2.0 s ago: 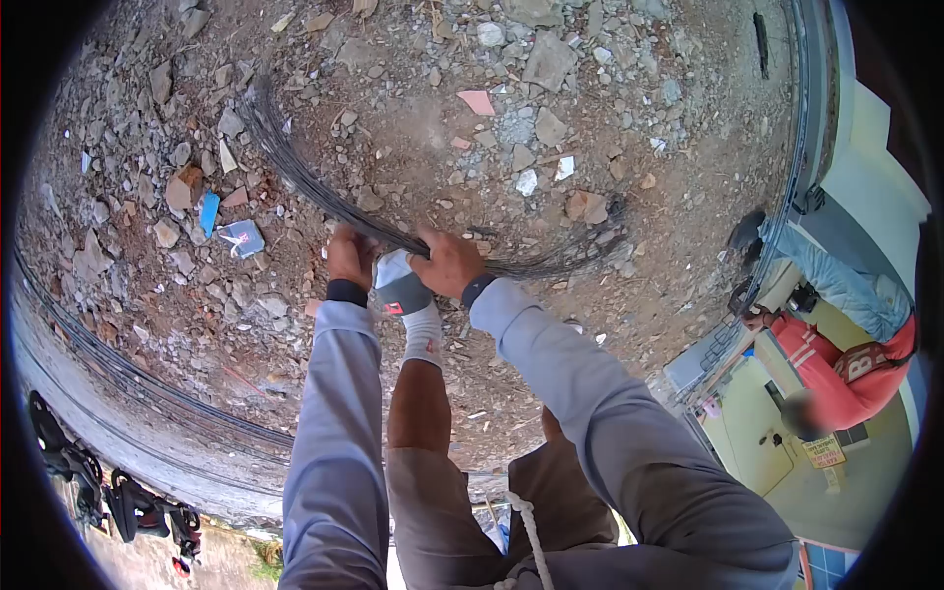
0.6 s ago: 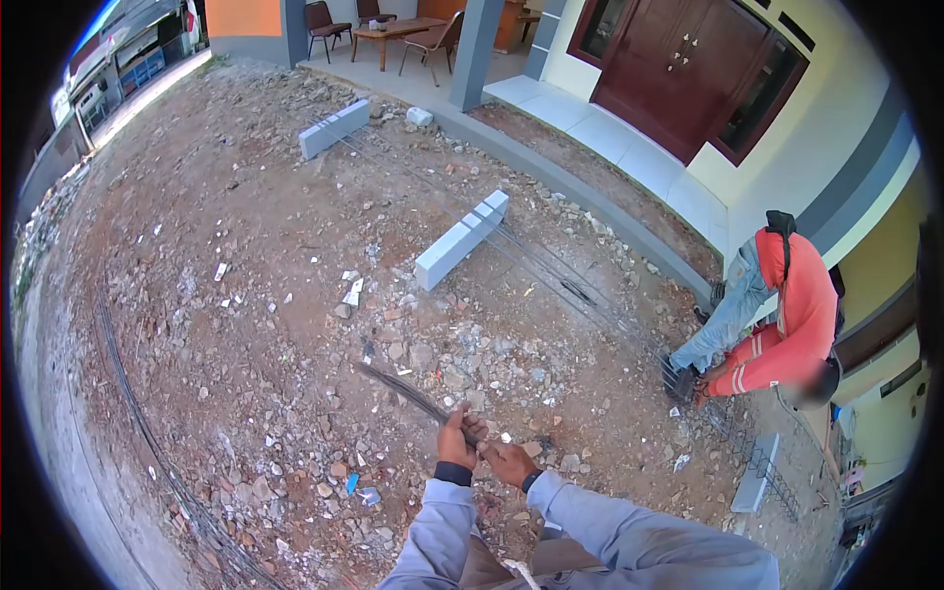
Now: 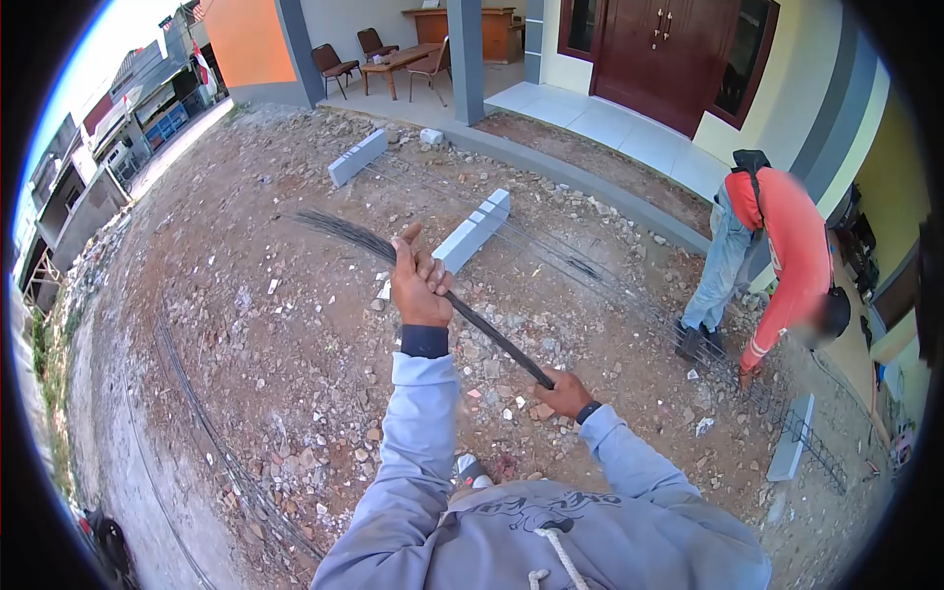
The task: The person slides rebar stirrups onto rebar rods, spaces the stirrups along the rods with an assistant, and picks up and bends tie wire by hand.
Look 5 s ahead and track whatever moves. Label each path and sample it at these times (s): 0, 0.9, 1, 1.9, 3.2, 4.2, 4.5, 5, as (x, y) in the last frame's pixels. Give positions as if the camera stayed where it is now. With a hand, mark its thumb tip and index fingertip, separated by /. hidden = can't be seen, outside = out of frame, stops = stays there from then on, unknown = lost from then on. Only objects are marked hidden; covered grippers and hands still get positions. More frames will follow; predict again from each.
bundle of dark tie wire: (443, 292) (500, 338) (530, 354) (569, 395) (569, 396) (524, 419) (529, 433) (622, 474)
left hand: (398, 244)/(424, 231) (409, 278)/(438, 254) (396, 277)/(430, 255) (447, 322)/(470, 322) (445, 372)/(446, 370) (509, 445)/(513, 434) (524, 449)/(521, 464) (618, 479)/(618, 484)
right hand: (532, 389)/(537, 382) (632, 415)/(635, 407) (637, 416)/(640, 408) (647, 429)/(648, 424) (616, 447)/(628, 447) (520, 479)/(520, 485) (528, 486)/(526, 491) (620, 531)/(625, 527)

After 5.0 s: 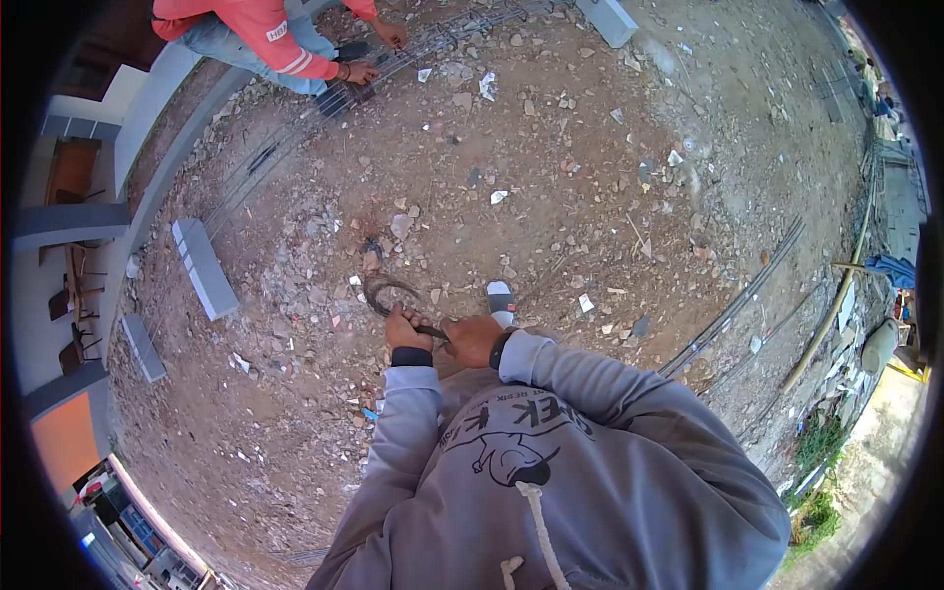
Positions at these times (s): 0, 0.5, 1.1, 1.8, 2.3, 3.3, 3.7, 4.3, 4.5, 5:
bundle of dark tie wire: (381, 308) (404, 252) (397, 184) (418, 138) (481, 104) (467, 54) (465, 20) (513, 13) (529, 0) outside
left hand: (397, 300)/(401, 307) (394, 236)/(406, 244) (391, 172)/(396, 178) (387, 147)/(399, 146) (437, 94)/(451, 92) (437, 57)/(443, 52) (438, 25)/(442, 19) (496, 14)/(495, 15) (511, 3)/(509, 2) outside
right hand: (446, 349)/(453, 332) (495, 289)/(506, 278) (484, 199)/(491, 190) (535, 131)/(536, 133) (633, 72)/(629, 63) outside outside outside outside outside

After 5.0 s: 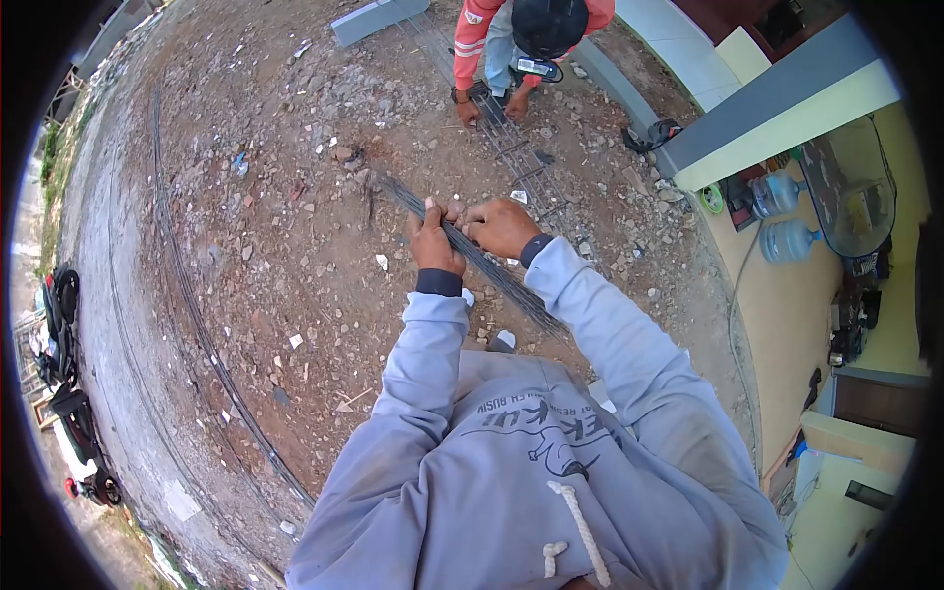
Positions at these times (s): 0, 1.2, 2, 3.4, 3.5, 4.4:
bundle of dark tie wire: (447, 230) (433, 222) (441, 224) (372, 205) (360, 201) (390, 145)
single thin tie wire strand: hidden (505, 237) (523, 241) (618, 169) (654, 197) (653, 304)
left hand: (431, 201)/(432, 206) (416, 187)/(416, 195) (430, 193)/(429, 203) (354, 181)/(360, 188) (344, 176)/(349, 182) (468, 237)/(460, 236)
right hand: (467, 230)/(469, 224) (504, 252)/(516, 249) (531, 249)/(530, 247) (625, 176)/(628, 178) (660, 199)/(664, 200) (657, 308)/(658, 307)

